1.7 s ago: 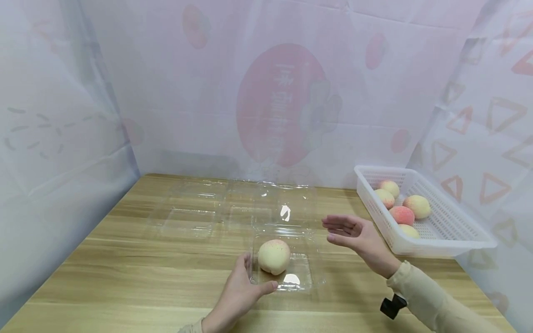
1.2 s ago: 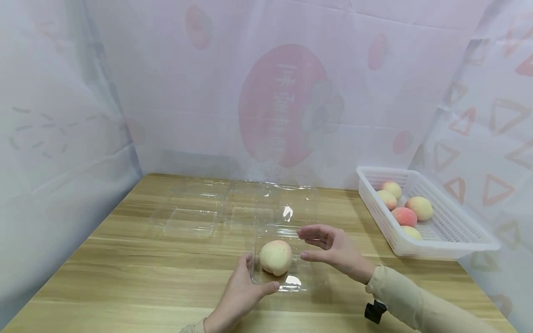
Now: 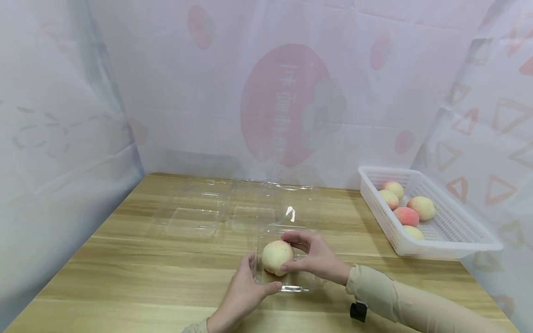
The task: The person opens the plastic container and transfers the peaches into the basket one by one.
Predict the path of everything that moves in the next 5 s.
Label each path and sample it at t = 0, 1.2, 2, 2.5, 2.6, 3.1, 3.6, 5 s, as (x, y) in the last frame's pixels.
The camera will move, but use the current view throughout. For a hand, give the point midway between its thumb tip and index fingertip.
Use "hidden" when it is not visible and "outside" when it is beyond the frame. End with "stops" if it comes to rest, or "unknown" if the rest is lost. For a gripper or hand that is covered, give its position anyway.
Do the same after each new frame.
pale yellow peach with pink blush: (277, 257) (275, 262) (277, 262) (277, 258) (278, 257) (281, 249) (285, 247) (292, 243)
right hand: (275, 252) (267, 259) (266, 260) (268, 256) (268, 256) (274, 247) (277, 245) (284, 242)

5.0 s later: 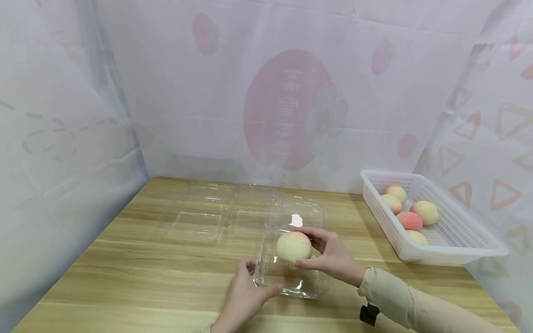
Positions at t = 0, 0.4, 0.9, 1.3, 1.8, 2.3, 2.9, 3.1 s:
pale yellow peach with pink blush: (294, 247) (296, 245) (299, 241) (305, 240) (312, 234) (333, 224) (364, 212) (375, 208)
right hand: (286, 246) (288, 245) (293, 240) (298, 238) (306, 233) (327, 222) (360, 209) (372, 205)

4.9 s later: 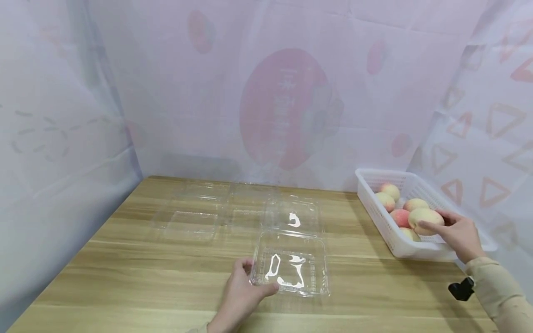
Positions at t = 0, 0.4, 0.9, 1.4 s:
pale yellow peach with pink blush: (426, 221) (426, 223) (435, 236) (435, 236)
right hand: (419, 216) (420, 217) (422, 211) (411, 206)

